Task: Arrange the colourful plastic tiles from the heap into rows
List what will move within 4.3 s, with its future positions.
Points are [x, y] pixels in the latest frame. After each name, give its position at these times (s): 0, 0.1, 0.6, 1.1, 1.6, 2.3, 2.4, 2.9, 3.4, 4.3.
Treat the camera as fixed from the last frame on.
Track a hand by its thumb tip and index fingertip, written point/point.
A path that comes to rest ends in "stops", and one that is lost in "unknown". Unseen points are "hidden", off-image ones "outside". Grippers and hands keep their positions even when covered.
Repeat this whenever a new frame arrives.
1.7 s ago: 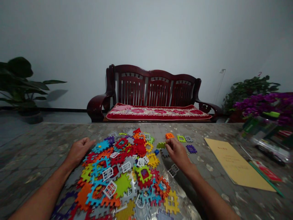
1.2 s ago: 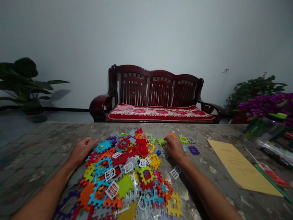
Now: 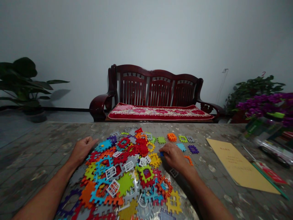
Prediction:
small blue block: [162, 154] [163, 156] [171, 175] stops
grey tile: hidden hidden [166, 152] hidden hidden hidden hidden [167, 151] [168, 150] [170, 147]
yellow frame tile: [155, 159] [155, 159] [155, 159] [155, 159] [153, 159] [156, 153] [156, 153] [159, 151] [158, 151] [161, 148]
right hand: [166, 154]/[159, 153] [168, 155]/[160, 154] [172, 154]/[165, 152] [161, 156]/[158, 152] [157, 158]/[155, 155] [164, 158]/[156, 152] [162, 159]/[157, 155] [166, 152]/[162, 148] [163, 157]/[157, 148] [161, 158]/[159, 159]

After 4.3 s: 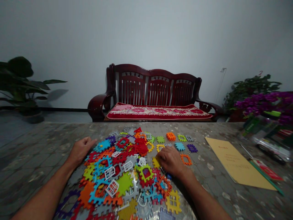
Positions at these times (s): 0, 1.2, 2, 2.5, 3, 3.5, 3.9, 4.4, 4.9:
right hand: [161, 157]/[159, 158] [163, 143]/[161, 150] [172, 160]/[172, 156] [171, 163]/[170, 155] [163, 146]/[164, 142] [173, 152]/[165, 141] [173, 153]/[166, 143] [165, 153]/[159, 144] [162, 153]/[159, 142]

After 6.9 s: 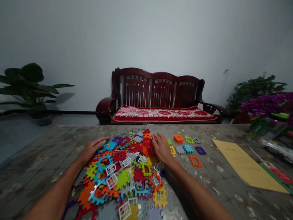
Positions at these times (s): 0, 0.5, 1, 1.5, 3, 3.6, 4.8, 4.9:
lime green solid tile: [169, 142] [169, 142] [169, 142] hidden [160, 141] [168, 139] stops
left hand: [107, 140]/[110, 140] [105, 140]/[109, 138] [97, 140]/[99, 140] [97, 141]/[98, 141] [100, 142]/[99, 141] stops
right hand: [154, 142]/[152, 137] [146, 140]/[145, 137] [167, 144]/[165, 146] [158, 146]/[156, 143] [162, 145]/[160, 139] [173, 142]/[166, 136] [157, 143]/[150, 134] [156, 143]/[149, 135]

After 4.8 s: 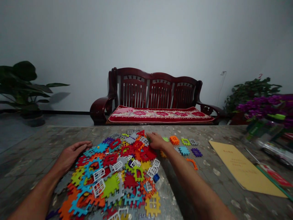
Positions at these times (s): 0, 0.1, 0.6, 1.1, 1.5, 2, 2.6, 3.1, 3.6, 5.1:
lime green window tile: hidden hidden [156, 141] [171, 166] [169, 168] [166, 172] [169, 172] stops
right hand: [152, 145]/[145, 135] [151, 145]/[144, 136] [159, 141]/[153, 138] [173, 174]/[167, 162] [177, 178]/[167, 165] [172, 180]/[162, 168] [176, 179]/[165, 168] [191, 147]/[184, 143] [193, 146]/[186, 141] [196, 153]/[193, 147]

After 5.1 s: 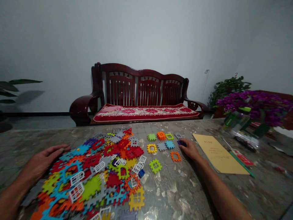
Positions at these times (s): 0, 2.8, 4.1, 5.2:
yellow window tile: [136, 199] [136, 199] [142, 192] [155, 174]
right hand: [180, 146]/[178, 141] [176, 162]/[176, 154] [143, 182]/[144, 178] [159, 180]/[162, 176]

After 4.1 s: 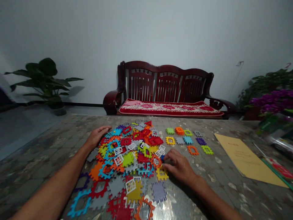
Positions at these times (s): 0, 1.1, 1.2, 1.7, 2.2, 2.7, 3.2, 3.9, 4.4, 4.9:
yellow window tile: [162, 173] [173, 162] [176, 159] [175, 159] [179, 148] stops
lavender solid tile: [159, 191] [159, 191] [159, 191] [159, 191] [159, 191] [158, 191] [163, 176] [173, 156] stops
right hand: [163, 166]/[163, 162] [177, 168]/[180, 165] [180, 163]/[183, 164] [177, 166]/[172, 154] [180, 152]/[179, 149] [158, 200]/[154, 177] [167, 183]/[161, 174] [180, 159]/[174, 150] [172, 161]/[170, 148] [170, 160]/[170, 150]

